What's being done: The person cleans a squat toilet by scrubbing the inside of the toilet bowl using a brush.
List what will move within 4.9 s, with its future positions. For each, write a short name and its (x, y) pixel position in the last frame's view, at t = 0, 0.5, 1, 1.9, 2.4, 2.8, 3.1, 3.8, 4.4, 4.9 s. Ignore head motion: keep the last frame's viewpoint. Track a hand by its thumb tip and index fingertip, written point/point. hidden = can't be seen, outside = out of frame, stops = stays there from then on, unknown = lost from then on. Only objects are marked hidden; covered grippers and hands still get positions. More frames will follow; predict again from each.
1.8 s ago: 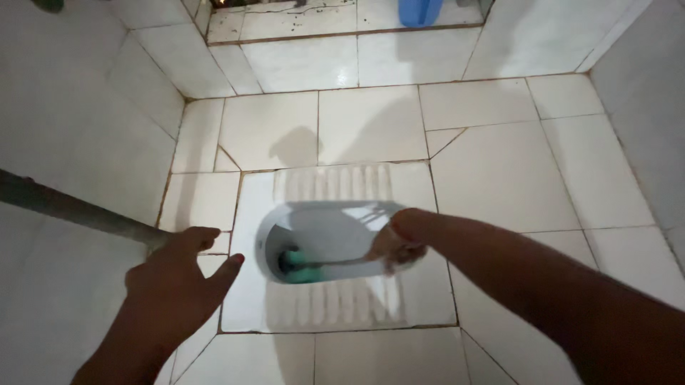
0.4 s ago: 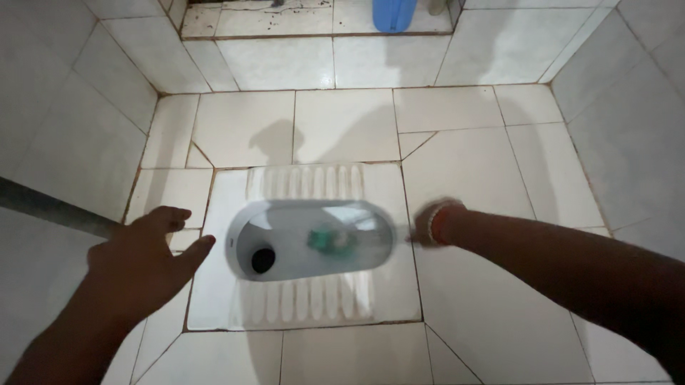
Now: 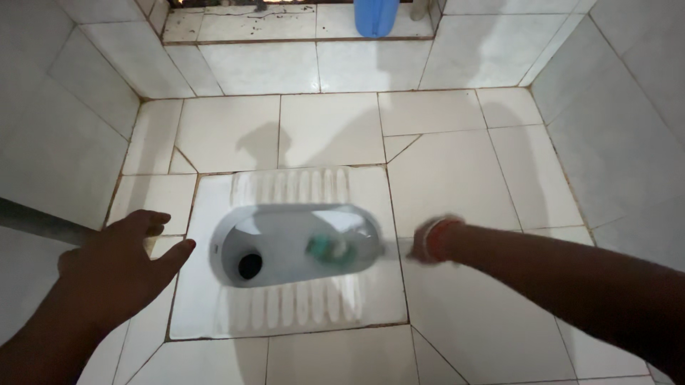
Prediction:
grey toilet brush with green bristles: (375, 249) (378, 263) (382, 251) (374, 229) (368, 220) (374, 242) (355, 250) (366, 236) (354, 247) (344, 266)
left hand: (188, 251)/(154, 225) (196, 242)/(160, 215) (210, 231)/(175, 206) (217, 238)/(183, 214) (221, 238)/(188, 215) (221, 238)/(190, 215) (213, 246)/(181, 223) (205, 252)/(173, 228) (196, 254)/(163, 228) (199, 256)/(166, 228)
right hand: (404, 250)/(429, 246) (409, 251)/(436, 248) (421, 243)/(447, 237) (411, 235)/(435, 231) (415, 217)/(408, 204) (414, 231)/(419, 227) (396, 242)/(406, 242) (401, 221)/(415, 217) (400, 234)/(402, 230) (389, 264)/(386, 258)

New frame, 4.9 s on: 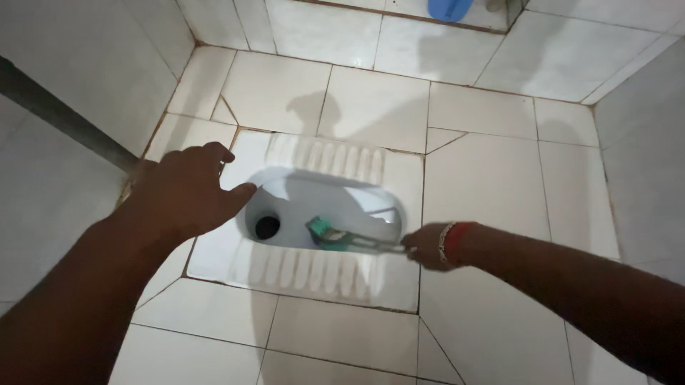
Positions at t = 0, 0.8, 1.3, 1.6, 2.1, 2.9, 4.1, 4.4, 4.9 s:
grey toilet brush with green bristles: (370, 243) (387, 209) (386, 241) (386, 210) (399, 215) (393, 219) (396, 212) (378, 235) (380, 233)
left hand: (248, 194)/(220, 160) (251, 194)/(223, 165) (252, 196)/(223, 166) (253, 193)/(224, 162) (254, 193)/(224, 163) (253, 198)/(227, 167) (272, 242)/(263, 219) stops
right hand: (416, 252)/(413, 246) (438, 225)/(431, 213) (436, 242)/(424, 231) (442, 232)/(430, 216) (440, 230)/(449, 220) (427, 238)/(451, 237) (435, 227)/(465, 227) (424, 244)/(463, 255) (422, 243)/(461, 250)

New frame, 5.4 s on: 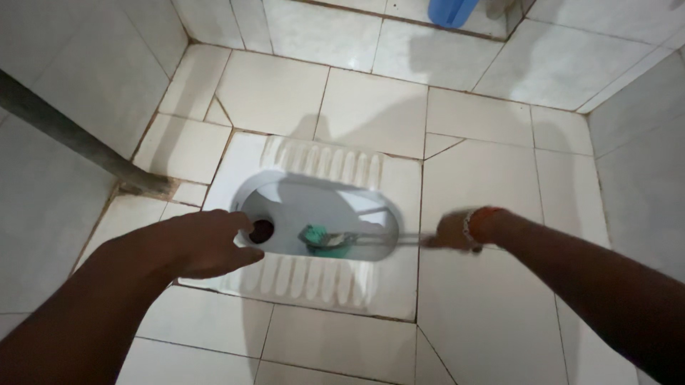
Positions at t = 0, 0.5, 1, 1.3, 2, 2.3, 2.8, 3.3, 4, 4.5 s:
grey toilet brush with green bristles: (377, 240) (382, 233) (369, 238) (381, 228) (390, 254) (376, 252) (384, 277) (382, 266) (378, 273) (375, 260)
left hand: (258, 255)/(247, 231) (257, 256)/(246, 230) (257, 254)/(247, 233) (265, 251)/(252, 230) (288, 191)/(264, 176) (298, 198)/(275, 185) (271, 214)/(240, 201) (272, 219)/(245, 193) (248, 204)/(211, 168) (264, 195)/(230, 155)
right hand: (423, 249)/(461, 259) (419, 243)/(456, 250) (411, 251)/(450, 261) (430, 245)/(447, 240) (420, 305)/(429, 329) (412, 302)/(422, 322) (394, 327)/(385, 343) (387, 296)/(386, 320) (368, 285)/(369, 312) (371, 271)/(367, 281)

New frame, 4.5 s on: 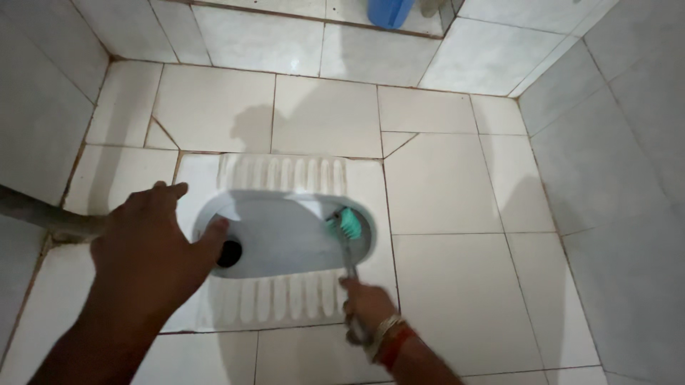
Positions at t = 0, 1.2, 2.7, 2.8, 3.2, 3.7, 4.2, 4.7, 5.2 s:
grey toilet brush with green bristles: (350, 267) (349, 264) (338, 273) (340, 273) (342, 271) (380, 238) (385, 224) (389, 227) (383, 219)
left hand: (223, 226)/(176, 187) (199, 234)/(154, 201) (198, 235)/(153, 201) (199, 234)/(154, 201) (202, 236)/(155, 203) (217, 224)/(177, 192) (201, 244)/(160, 210) (189, 255)/(154, 220) (208, 244)/(172, 212)
right hand: (347, 279)/(345, 291) (340, 298)/(345, 311) (336, 289)/(322, 300) (333, 290)/(320, 300) (326, 293)/(316, 302) (418, 278)/(418, 255) (435, 221)/(432, 210) (425, 221)/(443, 226) (427, 223)/(429, 218)

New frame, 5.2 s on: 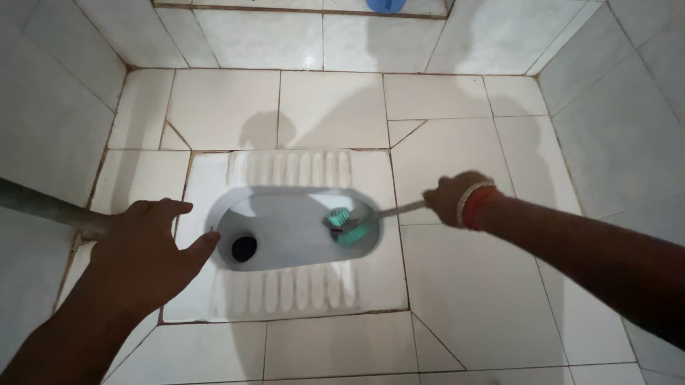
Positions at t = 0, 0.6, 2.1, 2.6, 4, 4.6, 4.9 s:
grey toilet brush with green bristles: (392, 212) (370, 232) (370, 220) (372, 210) (372, 249) (376, 229) (365, 252)
left hand: (215, 241)/(182, 212) (215, 243)/(180, 214) (202, 246)/(167, 217) (195, 243)/(160, 215) (198, 247)/(161, 220) (190, 249)/(152, 221) (191, 250)/(156, 223)
right hand: (436, 214)/(440, 209) (418, 231)/(412, 225) (420, 234)/(402, 216) (427, 222)/(410, 202) (422, 260)/(405, 241) (422, 237)/(409, 223) (418, 251)/(409, 243)

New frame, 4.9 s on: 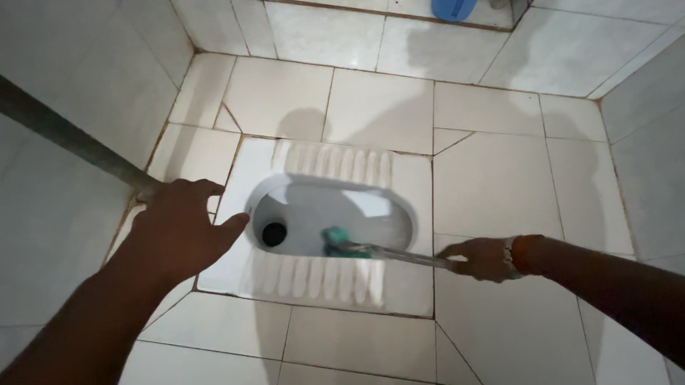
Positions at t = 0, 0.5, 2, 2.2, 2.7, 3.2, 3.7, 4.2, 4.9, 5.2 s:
grey toilet brush with green bristles: (398, 255) (401, 254) (391, 228) (386, 247) (385, 244) (405, 228) (401, 222) (399, 222) (394, 212) (379, 227)
right hand: (454, 261)/(443, 252) (460, 258)/(447, 241) (432, 250)/(424, 234) (432, 264)/(418, 240) (433, 259)/(420, 235) (458, 242)/(449, 226) (450, 240)/(444, 226) (447, 237)/(439, 226) (445, 234)/(433, 210) (430, 244)/(418, 225)

